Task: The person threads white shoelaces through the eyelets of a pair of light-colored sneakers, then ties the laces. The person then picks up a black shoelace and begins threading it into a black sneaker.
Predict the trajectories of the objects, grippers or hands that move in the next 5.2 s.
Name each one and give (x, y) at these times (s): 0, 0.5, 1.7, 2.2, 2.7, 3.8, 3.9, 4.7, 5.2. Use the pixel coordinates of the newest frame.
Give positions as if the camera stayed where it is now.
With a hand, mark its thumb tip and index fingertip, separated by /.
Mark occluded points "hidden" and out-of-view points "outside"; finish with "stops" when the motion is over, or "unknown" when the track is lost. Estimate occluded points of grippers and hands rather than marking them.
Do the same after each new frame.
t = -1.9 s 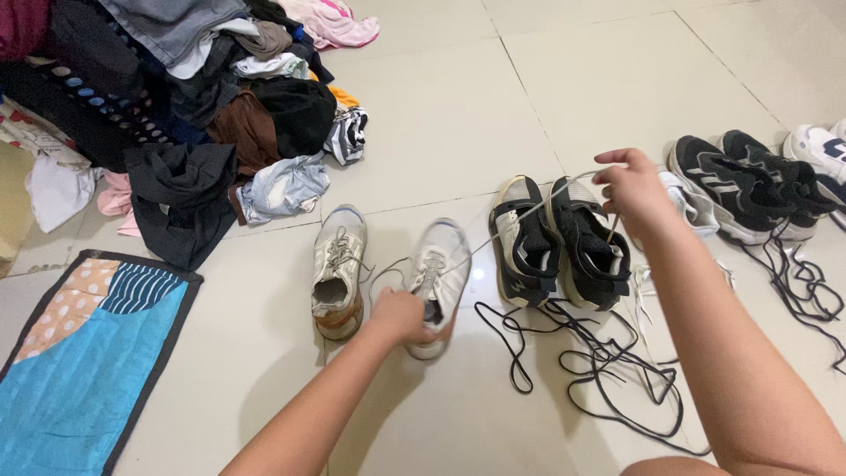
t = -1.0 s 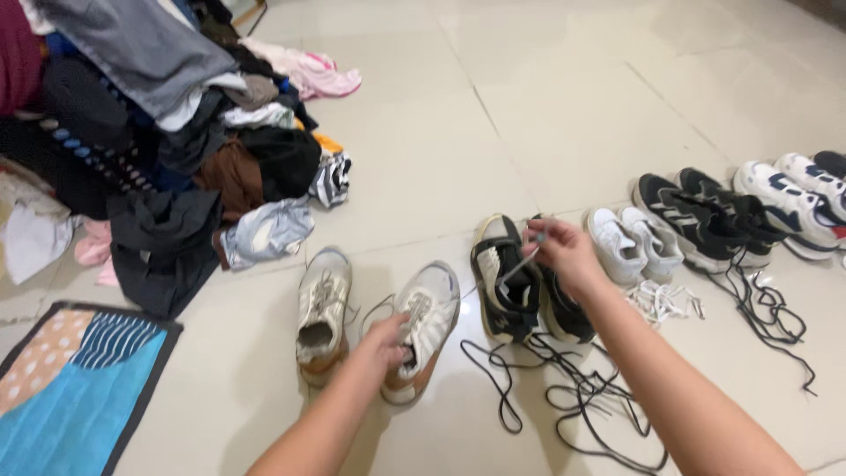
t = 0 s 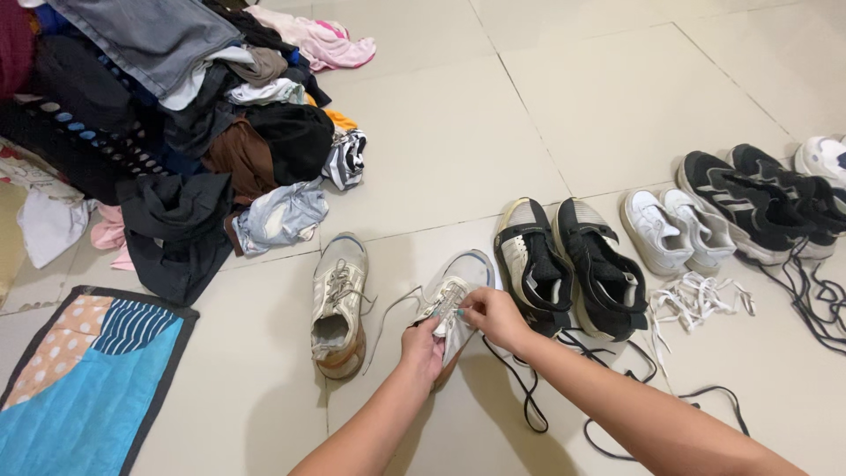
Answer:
light grey sneaker with tan heel: (452, 307) (459, 300) (461, 297) (465, 293) (451, 330) (443, 316) stops
off-white shoelace: (447, 304) (452, 300) (447, 296) (443, 298) (416, 290) (404, 292) (405, 287) (404, 299) (412, 321)
left hand: (437, 316)/(440, 311) (438, 311)/(444, 308) (449, 316)/(445, 309) (453, 318)/(447, 309) (418, 305)/(420, 298) (317, 264)/(322, 265) (332, 258)/(337, 259) (321, 264)/(322, 267) (357, 367)/(352, 367)
right hand: (465, 314)/(465, 311) (466, 313)/(468, 310) (466, 307)/(466, 300) (455, 304)/(455, 301) (410, 281)/(410, 276) (465, 305)/(460, 295) (455, 309)/(449, 303) (445, 313)/(452, 304) (460, 329)/(467, 306)

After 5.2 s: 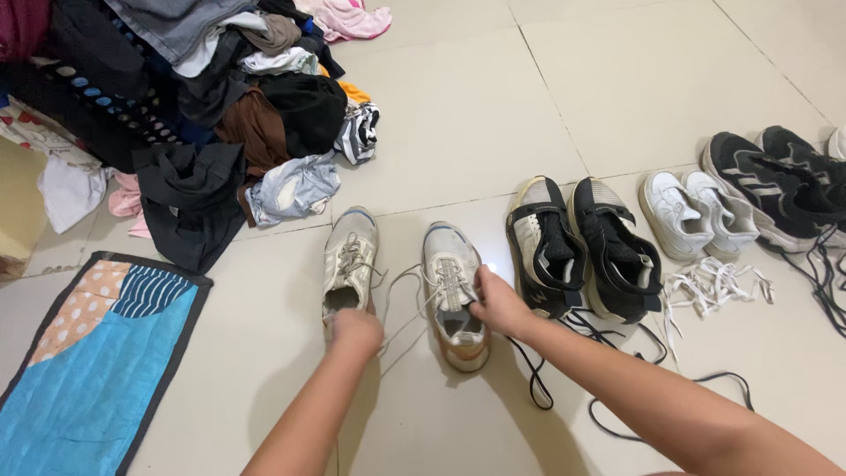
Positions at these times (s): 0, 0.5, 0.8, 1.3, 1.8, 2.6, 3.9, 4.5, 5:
off-white shoelace: (423, 299) (415, 318) (417, 300) (428, 301) (386, 278) (448, 296) (457, 299) (459, 294) (462, 292)
left hand: (368, 342)/(364, 341) (313, 375)/(310, 376) (360, 337)/(359, 337) (407, 285)/(405, 293) (245, 216)/(260, 223) (441, 287)/(447, 278) (452, 307)/(451, 304) (454, 301)/(453, 296) (452, 300)/(458, 289)
right hand: (471, 307)/(479, 285) (485, 305)/(489, 287) (477, 312)/(480, 291) (483, 317)/(486, 301) (478, 317)/(483, 302) (469, 308)/(478, 322) (476, 294)/(473, 291) stops

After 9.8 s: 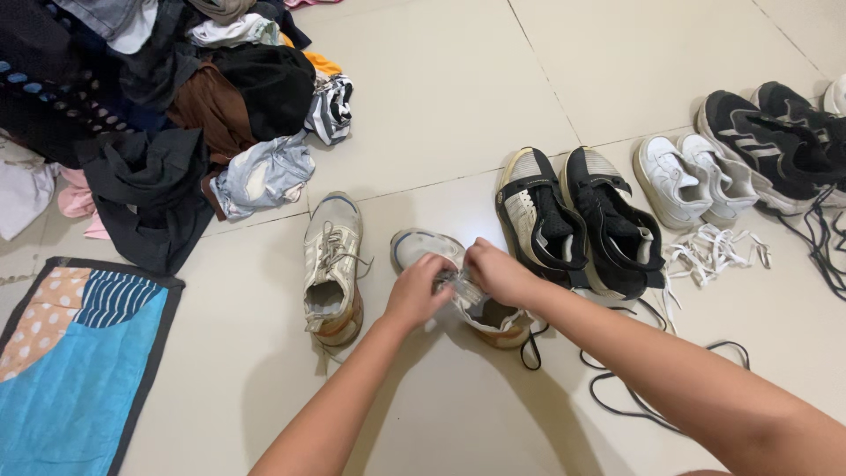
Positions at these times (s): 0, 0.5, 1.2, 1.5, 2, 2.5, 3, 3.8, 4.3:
light grey sneaker with tan heel: (461, 288) (448, 287) (447, 290) (448, 288) (445, 291) (445, 291) (443, 291) (443, 281) (443, 274)
off-white shoelace: (457, 279) (498, 241) (447, 272) (444, 272) (437, 273) (466, 252) (473, 260) (438, 267) (437, 261)
left hand: (455, 286)/(452, 270) (437, 306)/(417, 254) (427, 300)/(415, 285) (429, 300)/(422, 301) (395, 258)/(409, 268) (421, 270)/(406, 263) (429, 293)/(411, 308) (431, 288)/(417, 294) (424, 285)/(418, 286)
right hand: (474, 268)/(470, 265) (615, 164)/(607, 173) (462, 291)/(469, 275) (462, 281)/(458, 293) (478, 273)/(472, 282) (503, 219)/(518, 233) (578, 185)/(586, 198) (457, 276)/(453, 271) (449, 272)/(450, 267)

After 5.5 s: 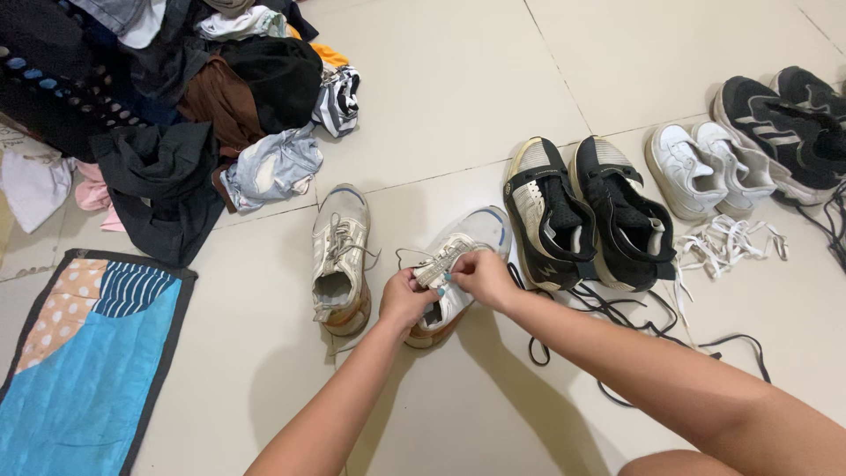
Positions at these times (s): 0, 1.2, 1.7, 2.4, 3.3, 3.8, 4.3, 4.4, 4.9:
light grey sneaker with tan heel: (452, 272) (456, 263) (459, 264) (441, 246) (444, 256) (456, 271) (455, 277) (453, 279) (447, 270)
off-white shoelace: (443, 259) (445, 248) (448, 250) (444, 249) (431, 244) (395, 250) (364, 257) (364, 268) (432, 268)
left hand: (439, 294)/(432, 277) (431, 269)/(440, 268) (436, 274)/(446, 269) (429, 255)/(434, 249) (406, 258)/(407, 259) (269, 210)/(277, 219) (172, 219)/(178, 231) (182, 215)/(180, 224) (415, 253)/(417, 250)
right hand: (453, 279)/(456, 278) (459, 286)/(446, 272) (472, 280)/(456, 274) (505, 327)/(506, 327) (470, 286)/(479, 271) (490, 292)/(497, 281) (496, 286)/(503, 274) (495, 284)/(500, 269) (467, 318)/(459, 300)

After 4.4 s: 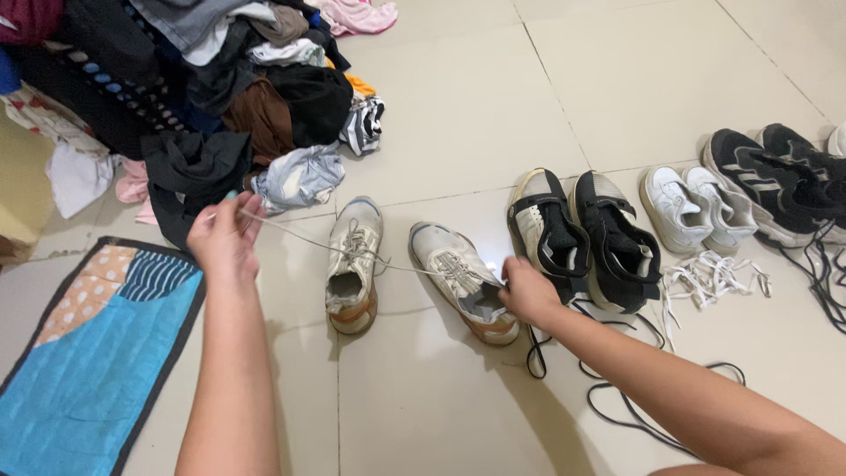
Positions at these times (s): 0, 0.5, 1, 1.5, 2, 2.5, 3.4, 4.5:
light grey sneaker with tan heel: (463, 282) (459, 272) (462, 273) (462, 272) (464, 272) (463, 270) (459, 275) (441, 276)
off-white shoelace: (383, 263) (444, 270) (456, 271) (456, 270) (460, 273) (460, 274) (468, 261) (433, 268)
left hand: (233, 198)/(230, 206) (430, 255)/(432, 252) (447, 289)/(449, 282) (449, 284)/(450, 279) (453, 285)/(457, 280) (459, 288)/(461, 282) (437, 267)/(452, 254) (438, 292)/(425, 294)
right hand: (501, 289)/(507, 276) (473, 318)/(467, 301) (481, 305)/(482, 296) (481, 304)/(479, 294) (480, 304)/(475, 290) (480, 298)/(481, 290) (505, 246)/(504, 251) (470, 289)/(472, 281)

